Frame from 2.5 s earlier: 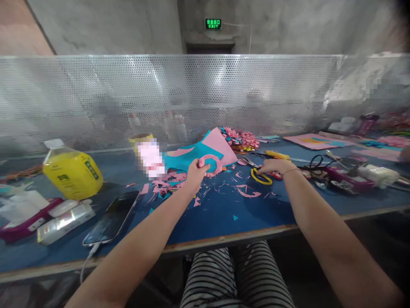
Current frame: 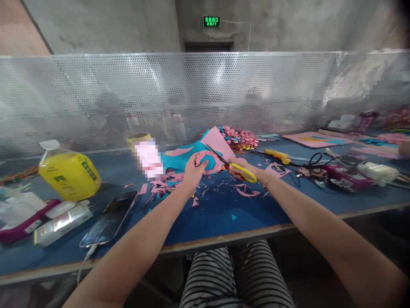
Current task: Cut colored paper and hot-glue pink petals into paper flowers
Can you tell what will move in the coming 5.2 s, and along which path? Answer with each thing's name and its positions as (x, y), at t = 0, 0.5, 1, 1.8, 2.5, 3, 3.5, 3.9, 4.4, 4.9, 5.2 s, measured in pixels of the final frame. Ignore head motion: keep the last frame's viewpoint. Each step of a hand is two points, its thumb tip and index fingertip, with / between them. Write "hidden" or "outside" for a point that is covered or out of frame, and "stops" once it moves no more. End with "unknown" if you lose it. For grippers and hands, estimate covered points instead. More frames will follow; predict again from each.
yellow-handled scissors: (233, 167) (232, 167) (232, 167) (234, 159) (234, 164) (233, 166) stops
left hand: (208, 160)/(205, 153) (205, 159)/(198, 152) (205, 158)/(198, 152) (203, 162)/(195, 159) (205, 160)/(201, 157) (206, 158)/(201, 158) (206, 155)/(200, 154) (207, 156)/(200, 157) (206, 155)/(201, 154) stops
right hand: (228, 169)/(233, 170) (227, 170)/(231, 170) (227, 168)/(231, 169) (228, 156)/(232, 162) (233, 165)/(230, 168) (230, 171)/(231, 170) (229, 171)/(231, 171) (230, 171)/(228, 171) stops

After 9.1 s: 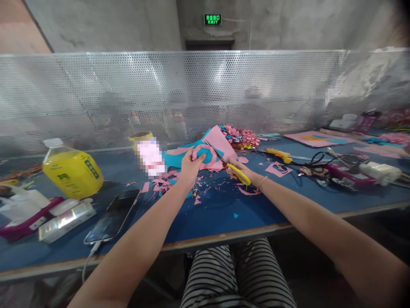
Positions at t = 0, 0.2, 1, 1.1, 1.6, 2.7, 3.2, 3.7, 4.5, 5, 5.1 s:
yellow-handled scissors: (231, 167) (230, 167) (232, 165) (231, 165) (231, 166) (232, 165) (231, 165) (231, 167) (241, 159) (251, 169) (252, 169)
round pink and teal paper flower: (204, 156) (204, 155) (205, 155) (204, 155) (204, 155) (205, 156) (205, 158) (206, 157) (208, 157) (213, 161) (213, 161)
left hand: (206, 155)/(202, 153) (205, 154)/(201, 153) (204, 155)/(202, 153) (204, 155)/(203, 153) (202, 154)/(200, 150) (204, 155)/(201, 153) (204, 156)/(202, 153) (205, 156)/(202, 152) (207, 157)/(202, 158) (210, 160)/(206, 160) (211, 159)/(206, 162)
right hand: (226, 170)/(228, 168) (224, 169)/(228, 168) (227, 168)/(228, 167) (228, 168)/(229, 167) (225, 169)/(229, 168) (227, 168)/(230, 167) (226, 167)/(229, 168) (225, 169)/(228, 167) (233, 159)/(238, 156) (247, 163)/(252, 159) (242, 159)/(244, 156)

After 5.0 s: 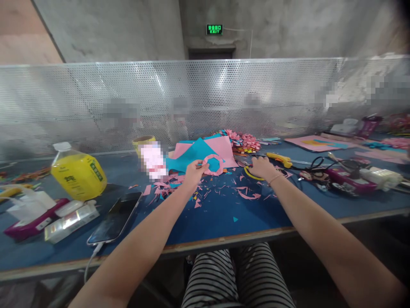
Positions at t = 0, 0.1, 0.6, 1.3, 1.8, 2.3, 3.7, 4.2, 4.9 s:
round pink and teal paper flower: (213, 165) (213, 165) (219, 175) (210, 159) (218, 169) (217, 174) (225, 176) (230, 184) (230, 184)
left hand: (211, 164)/(207, 164) (211, 164)/(207, 166) (219, 169)/(216, 170) (205, 162)/(201, 159) (211, 168)/(212, 164) (212, 169)/(214, 166) (212, 169)/(210, 170) (204, 174)/(201, 172) (213, 180)/(204, 174)
right hand: (247, 167)/(252, 163) (243, 163)/(245, 161) (226, 174)/(225, 171) (232, 168)/(233, 173) (227, 165)/(224, 161) (222, 172)/(226, 173) (227, 172)/(230, 176) (249, 171)/(254, 168) (254, 172)/(255, 168)

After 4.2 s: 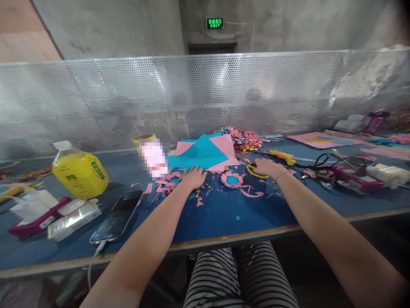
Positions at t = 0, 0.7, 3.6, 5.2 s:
left hand: (206, 172)/(202, 170) (215, 177)/(205, 171) (194, 179)/(195, 181) (208, 180)/(209, 182)
right hand: (251, 168)/(256, 165) (256, 170)/(257, 166) (196, 170)/(194, 166) unknown

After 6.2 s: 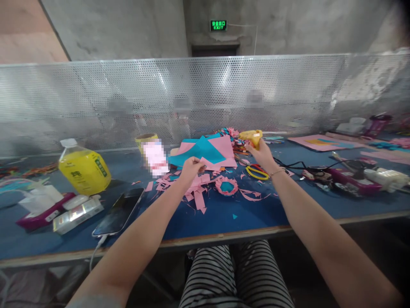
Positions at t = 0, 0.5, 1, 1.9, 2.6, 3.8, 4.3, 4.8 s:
yellow hot glue gun: (252, 137) (231, 150) (229, 152) (230, 151) (246, 161) (253, 165) stops
small pink paper petal: (204, 163) (206, 161) (206, 161) (205, 160) (209, 161) (214, 164) (216, 162) (217, 161)
left hand: (206, 163)/(202, 163) (205, 162)/(200, 164) (205, 161)/(200, 163) (206, 160)/(200, 163) (208, 159)/(204, 161) (217, 165)/(213, 165) (216, 163)/(213, 162) (217, 162)/(215, 161)
right hand: (242, 147)/(249, 143) (232, 157)/(237, 151) (232, 158)/(235, 152) (233, 157)/(236, 151) (243, 163)/(252, 156) (220, 167)/(219, 167) (218, 164)/(219, 164) (219, 163)/(221, 164)

